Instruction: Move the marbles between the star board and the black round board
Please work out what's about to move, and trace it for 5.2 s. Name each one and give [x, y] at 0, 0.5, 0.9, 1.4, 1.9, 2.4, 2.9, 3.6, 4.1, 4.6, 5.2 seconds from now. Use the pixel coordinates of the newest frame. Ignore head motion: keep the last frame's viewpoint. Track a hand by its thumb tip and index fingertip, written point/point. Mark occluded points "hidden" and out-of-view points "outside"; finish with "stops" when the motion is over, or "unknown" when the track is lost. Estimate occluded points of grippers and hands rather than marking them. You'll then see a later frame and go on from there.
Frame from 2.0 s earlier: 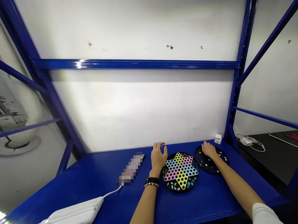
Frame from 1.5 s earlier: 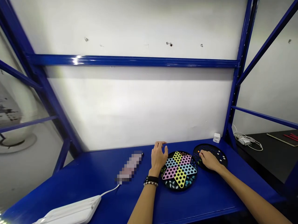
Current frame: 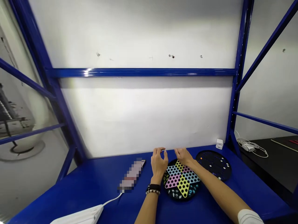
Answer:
round game board lid, black-looking with a printed face: [213, 166] [213, 166] [213, 166] [213, 166] [213, 166] [213, 166] [216, 167] [185, 173] [184, 182] stops
small orange marble: [201, 159] [201, 159] [201, 159] [198, 155] [199, 156] [175, 162] hidden hidden hidden hidden hidden
left hand: [165, 151]/[165, 149] [164, 150]/[165, 150] [165, 151]/[166, 151] [172, 156]/[173, 156] [171, 156]/[172, 155] [168, 153]/[169, 153] [170, 154]/[171, 155] [166, 164]/[167, 165] [168, 184]/[169, 172] [173, 186]/[171, 173] [175, 185]/[171, 172]
right hand: [175, 148]/[177, 158] [170, 162]/[169, 160] [167, 162]/[167, 157] [198, 156]/[198, 155] [200, 155]/[200, 156] [173, 161]/[174, 164] [219, 183]/[220, 186] [194, 153]/[194, 158] [191, 185]/[191, 170] [193, 187]/[193, 170] [193, 187]/[193, 171]

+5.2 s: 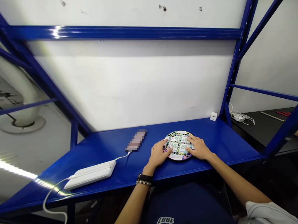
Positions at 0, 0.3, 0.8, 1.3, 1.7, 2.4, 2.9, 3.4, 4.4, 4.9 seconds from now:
round game board lid, black-looking with a printed face: [179, 145] [179, 144] [198, 119] [208, 129] [206, 131] stops
left hand: [171, 148]/[168, 139] [169, 145]/[166, 136] [172, 140]/[168, 128] [179, 153]/[174, 141] [178, 149]/[173, 138] [177, 145]/[171, 136] [176, 145]/[171, 136] [175, 145]/[171, 136] [173, 145]/[171, 137] [172, 146]/[171, 138]
right hand: [186, 148]/[186, 138] [188, 145]/[189, 133] [214, 118]/[213, 116] [202, 136]/[200, 135] [190, 139]/[191, 136] [189, 133]/[189, 136] [189, 133]/[191, 140] [190, 129]/[191, 137] [191, 133]/[193, 138] [198, 125]/[198, 131]

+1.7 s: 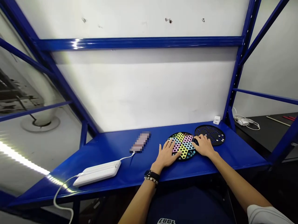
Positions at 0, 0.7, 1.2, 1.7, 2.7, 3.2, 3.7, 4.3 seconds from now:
left hand: [181, 151]/[176, 140] [180, 148]/[174, 138] [179, 147]/[174, 138] [178, 147]/[174, 139] stops
right hand: [193, 142]/[194, 139] [192, 136]/[192, 139] [192, 136]/[194, 143] [193, 132]/[194, 140] [194, 136]/[196, 141] [201, 128]/[201, 134] [189, 137]/[189, 139] [194, 141]/[189, 140]

